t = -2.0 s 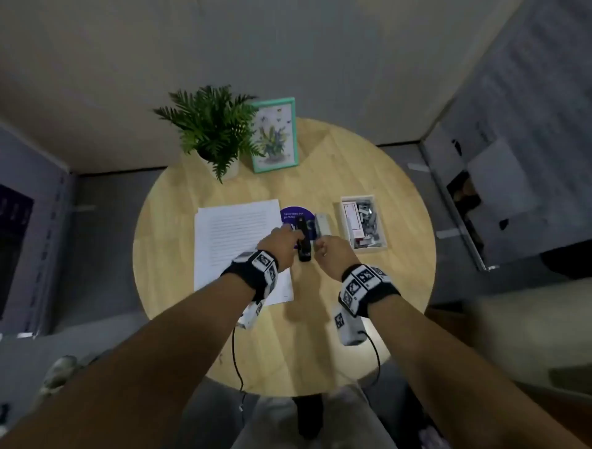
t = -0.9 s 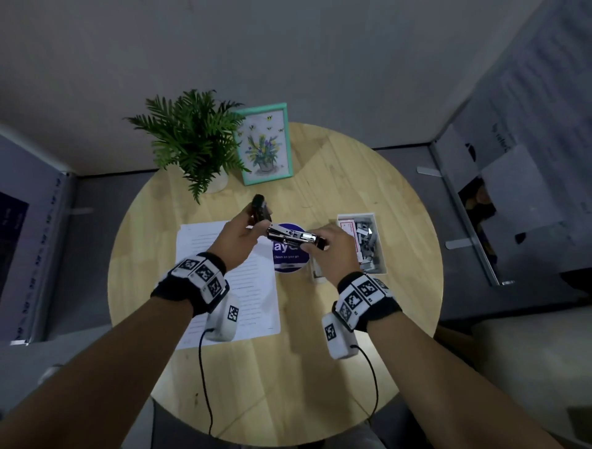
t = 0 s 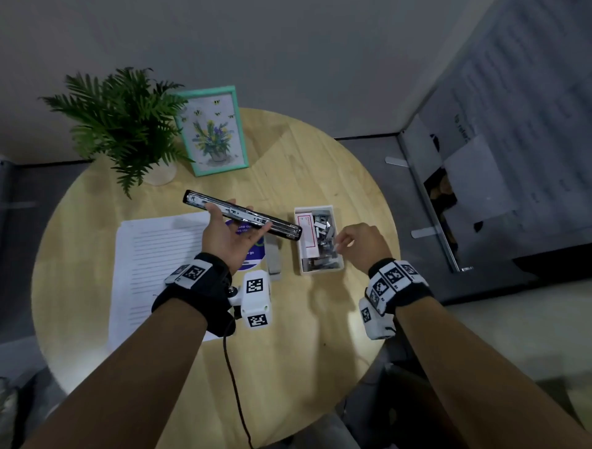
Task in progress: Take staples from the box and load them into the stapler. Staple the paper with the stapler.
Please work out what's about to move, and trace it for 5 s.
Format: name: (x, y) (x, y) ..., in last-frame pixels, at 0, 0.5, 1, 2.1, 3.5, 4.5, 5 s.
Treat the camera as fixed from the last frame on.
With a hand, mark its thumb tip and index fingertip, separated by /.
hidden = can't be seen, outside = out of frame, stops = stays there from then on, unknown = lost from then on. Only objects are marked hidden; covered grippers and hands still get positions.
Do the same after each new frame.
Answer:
black stapler: (242, 215) (240, 231) (246, 234) (245, 237) (243, 229) (240, 246) (200, 232)
paper with lines of text: (157, 268) (157, 268) (157, 268) (157, 268) (157, 268) (157, 268) (168, 282)
strip of staples: hidden hidden (334, 247) (290, 238) hidden hidden hidden
left hand: (213, 199)/(241, 203) (214, 218)/(238, 218) (218, 220)/(244, 221) (209, 226)/(240, 224) (215, 212)/(231, 210) (198, 243)/(221, 210) (126, 241)/(117, 224)
right hand: (342, 248)/(334, 247) (335, 255)/(333, 247) (337, 253)/(338, 257) (292, 244)/(285, 237) (285, 239)/(274, 248) (236, 241)/(233, 252) (180, 224)/(186, 227)

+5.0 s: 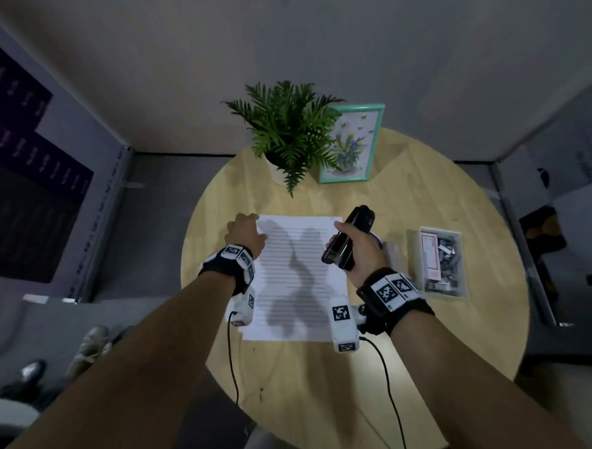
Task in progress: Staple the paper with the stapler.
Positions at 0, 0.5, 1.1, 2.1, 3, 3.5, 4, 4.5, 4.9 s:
black stapler: (350, 237) (339, 231) (366, 184) (382, 161) (379, 213) (380, 226) (377, 232) (385, 218) (381, 245)
paper with lines of text: (294, 278) (290, 278) (298, 280) (320, 249) (324, 224) (331, 235) (330, 241) (307, 256) (268, 284)
left hand: (264, 233)/(256, 216) (265, 225)/(258, 218) (305, 230)/(294, 212) (345, 227)/(324, 200) (293, 223)/(320, 207) (294, 239)/(317, 229) (292, 244)/(315, 238) (308, 207)/(316, 205) (247, 207)/(246, 203)
right hand: (332, 226)/(336, 230) (322, 219)/(325, 223) (351, 163)/(353, 170) (372, 114)/(369, 154) (348, 179)/(357, 188) (337, 220)/(368, 217) (336, 219)/(361, 220) (359, 205)/(365, 199) (375, 245)/(379, 244)

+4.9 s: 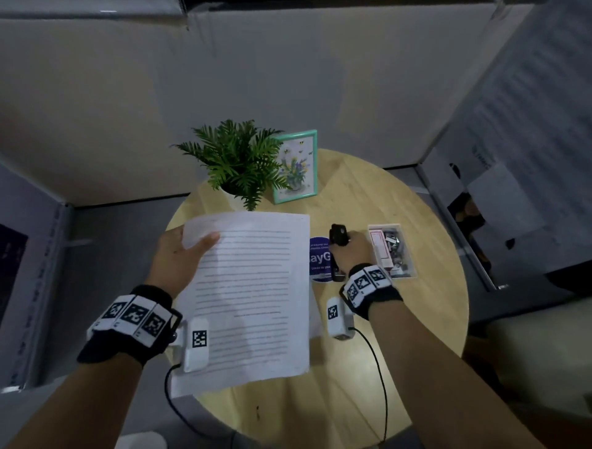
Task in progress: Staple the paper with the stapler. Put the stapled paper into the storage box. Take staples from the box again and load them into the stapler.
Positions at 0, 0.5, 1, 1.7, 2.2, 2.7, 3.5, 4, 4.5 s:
black stapler: (339, 246) (327, 264) (333, 275) stops
light grey stapler: (351, 268) (351, 268) (351, 268) (351, 268) (351, 268) (351, 268) (351, 268) (351, 256) (364, 241)
paper with lines of text: (248, 298) (242, 290) (203, 262) (98, 366) (173, 355) (172, 342) hidden hidden hidden
left hand: (217, 232)/(215, 229) (216, 233)/(215, 231) (128, 217)/(131, 216) (51, 374)/(49, 351) (151, 349)/(152, 337) (146, 325)/(145, 323) (247, 279)/(256, 273) (335, 253)/(346, 240) (359, 241)/(360, 234)
right hand: (334, 246)/(336, 245) (320, 245)/(328, 257) (251, 279)/(247, 270) (107, 409)/(117, 400) unknown

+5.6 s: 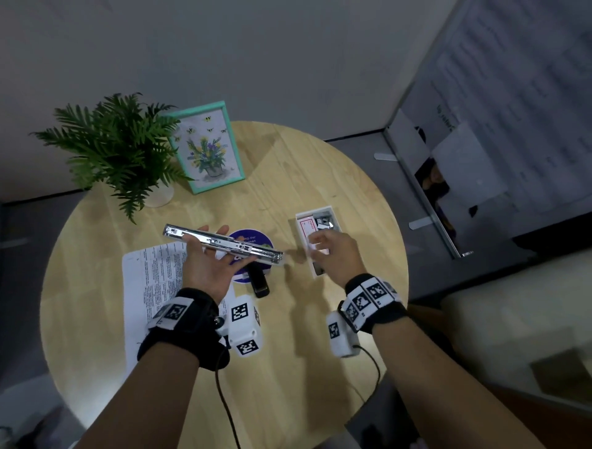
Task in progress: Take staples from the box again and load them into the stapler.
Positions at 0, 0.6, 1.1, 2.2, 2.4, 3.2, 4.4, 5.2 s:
light grey stapler: (224, 244) (228, 250) (230, 251) (225, 249) (223, 249) (217, 251) (214, 240) (244, 227)
strip of staples: hidden hidden (318, 258) (273, 249) (271, 250) (263, 251) hidden hidden
left hand: (195, 228)/(215, 227) (197, 237)/(221, 234) (199, 238)/(221, 234) (196, 241)/(219, 234) (194, 242)/(220, 236) (188, 242)/(212, 238) (178, 228)/(200, 225) (221, 212)/(225, 204)
right hand: (309, 253)/(307, 242) (319, 269)/(325, 262) (313, 266)/(318, 263) (261, 258)/(265, 247) (259, 257)/(264, 247) (254, 261)/(257, 250) (285, 227)/(279, 217) (284, 236)/(272, 234)

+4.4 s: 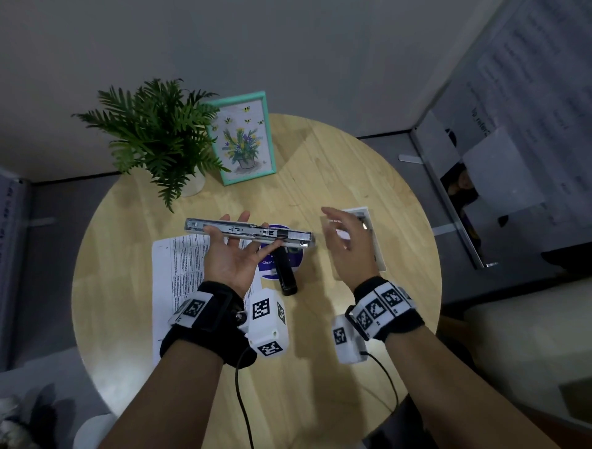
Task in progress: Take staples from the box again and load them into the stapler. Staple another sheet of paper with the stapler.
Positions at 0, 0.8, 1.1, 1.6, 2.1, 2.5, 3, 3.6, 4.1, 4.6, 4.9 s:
light grey stapler: (249, 233) (280, 223) (298, 227) (262, 248) (245, 238) (262, 228) (261, 209) (284, 191) (237, 195) (245, 193) (248, 185)
paper with printed table: (183, 282) (183, 282) (183, 282) (183, 282) (198, 294) (200, 291) (175, 298) (166, 295) (181, 306) (182, 307) (171, 305)
left hand: (216, 219)/(237, 218) (262, 206)/(265, 198) (286, 222)/(295, 202) (252, 247)/(250, 207) (179, 262)/(137, 251) (179, 263)/(169, 259) (201, 252)/(203, 242) (198, 249)/(168, 265) (219, 256)/(209, 251) (225, 261)/(213, 266) (230, 256)/(204, 269)
right hand: (324, 226)/(318, 215) (321, 234)/(309, 232) (319, 230)/(310, 231) (260, 234)/(252, 251) (237, 245)/(240, 237) (246, 228)/(250, 224) (234, 201)/(239, 207) (256, 182)/(264, 178) (201, 176)/(224, 193) (215, 170)/(226, 187) (215, 161)/(229, 186)

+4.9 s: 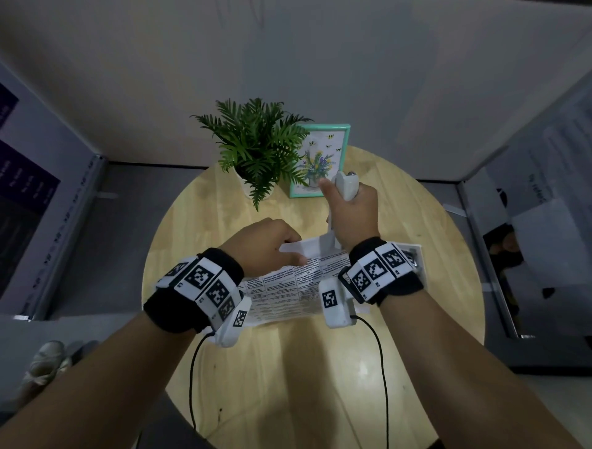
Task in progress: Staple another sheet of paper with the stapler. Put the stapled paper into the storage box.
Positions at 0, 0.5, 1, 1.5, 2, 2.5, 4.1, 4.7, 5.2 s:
light grey stapler: (342, 202) (381, 184) (350, 223) (351, 232) (354, 233) (366, 216) (340, 285) hidden hidden
paper with printed table: (290, 284) (288, 275) (321, 210) (322, 217) (332, 220) (326, 281) (109, 250) (43, 289) (142, 318)
left hand: (311, 259)/(287, 265) (290, 242)/(266, 253) (289, 249)/(304, 217) (281, 253)/(300, 222) (277, 274)/(297, 229) (298, 229)/(306, 228) (87, 231)/(100, 223) (25, 297)/(35, 274) (147, 304)/(150, 299)
right hand: (320, 176)/(326, 200) (372, 152)/(370, 165) (321, 210)/(330, 208) (324, 221)/(331, 211) (332, 219)/(343, 216) (351, 184)/(352, 192) (195, 267)/(190, 260) (101, 323)/(127, 308) unknown

